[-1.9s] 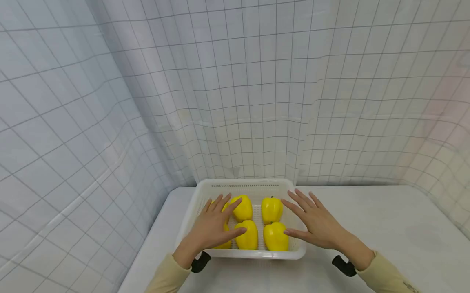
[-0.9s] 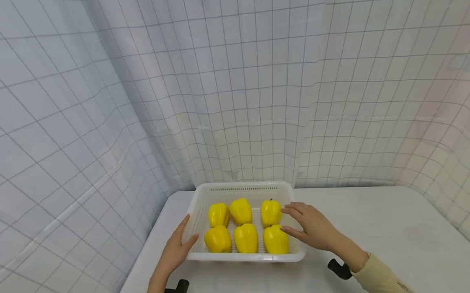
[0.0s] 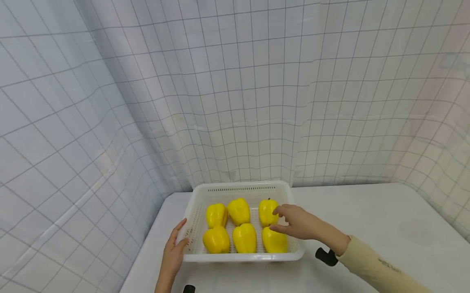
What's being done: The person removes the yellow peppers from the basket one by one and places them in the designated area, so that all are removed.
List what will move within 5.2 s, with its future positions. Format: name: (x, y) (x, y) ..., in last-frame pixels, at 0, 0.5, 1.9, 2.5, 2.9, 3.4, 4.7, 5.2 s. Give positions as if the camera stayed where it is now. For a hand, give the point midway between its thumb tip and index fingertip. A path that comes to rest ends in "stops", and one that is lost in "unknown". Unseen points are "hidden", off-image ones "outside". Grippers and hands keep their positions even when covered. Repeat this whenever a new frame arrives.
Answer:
right hand: (264, 222) (260, 224) (259, 237) (256, 234) (254, 233) (254, 236) (254, 232) (256, 226)

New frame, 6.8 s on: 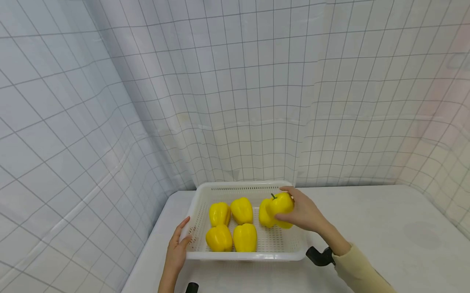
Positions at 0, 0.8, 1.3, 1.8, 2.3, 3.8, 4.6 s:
yellow bell pepper: (282, 209) (304, 199) (313, 200) (320, 203) (322, 205) (320, 205) (318, 205)
right hand: (270, 202) (296, 192) (306, 192) (313, 195) (315, 197) (312, 197) (310, 197)

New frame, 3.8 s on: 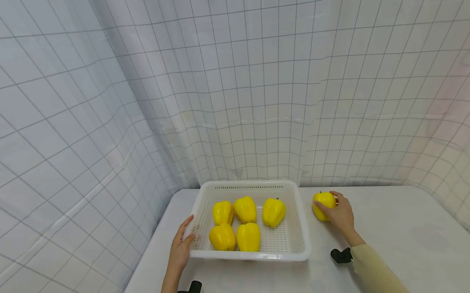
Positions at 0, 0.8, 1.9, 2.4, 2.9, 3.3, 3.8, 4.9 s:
right hand: (316, 197) (315, 197) (318, 194) (312, 191) (299, 190) (280, 193) (264, 197) (263, 202)

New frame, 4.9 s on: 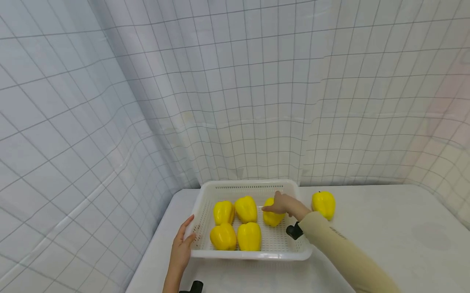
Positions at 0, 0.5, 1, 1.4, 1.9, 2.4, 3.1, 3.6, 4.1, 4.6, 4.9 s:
yellow bell pepper: (274, 212) (273, 213) (273, 213) (273, 213) (272, 213) (272, 216) (272, 216) (271, 212) (271, 199) (280, 191) (291, 190)
right hand: (264, 201) (260, 204) (259, 204) (260, 204) (260, 205) (259, 208) (260, 209) (258, 204) (262, 192) (272, 185) (284, 184)

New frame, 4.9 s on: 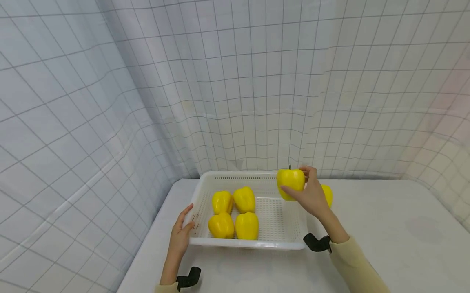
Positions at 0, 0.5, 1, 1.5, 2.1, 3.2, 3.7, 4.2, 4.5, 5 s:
yellow bell pepper: (291, 184) (303, 184) (317, 187) (330, 190) (344, 192) (345, 198) stops
right hand: (284, 178) (296, 178) (310, 179) (323, 182) (336, 185) (340, 192) stops

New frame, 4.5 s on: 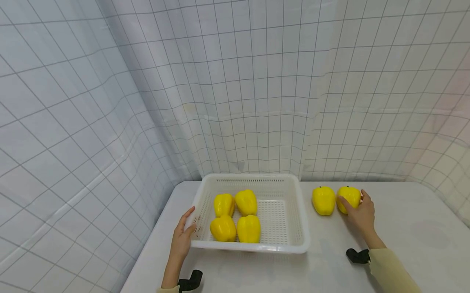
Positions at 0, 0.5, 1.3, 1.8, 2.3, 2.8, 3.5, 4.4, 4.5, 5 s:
yellow bell pepper: (249, 229) (249, 229) (249, 229) (249, 229) (249, 229) (249, 229) (249, 229) (250, 233) (251, 233) (255, 237)
right hand: (346, 194) (346, 194) (324, 185) (289, 196) (259, 210) (248, 220) (240, 226) (241, 227) (241, 227) (246, 231)

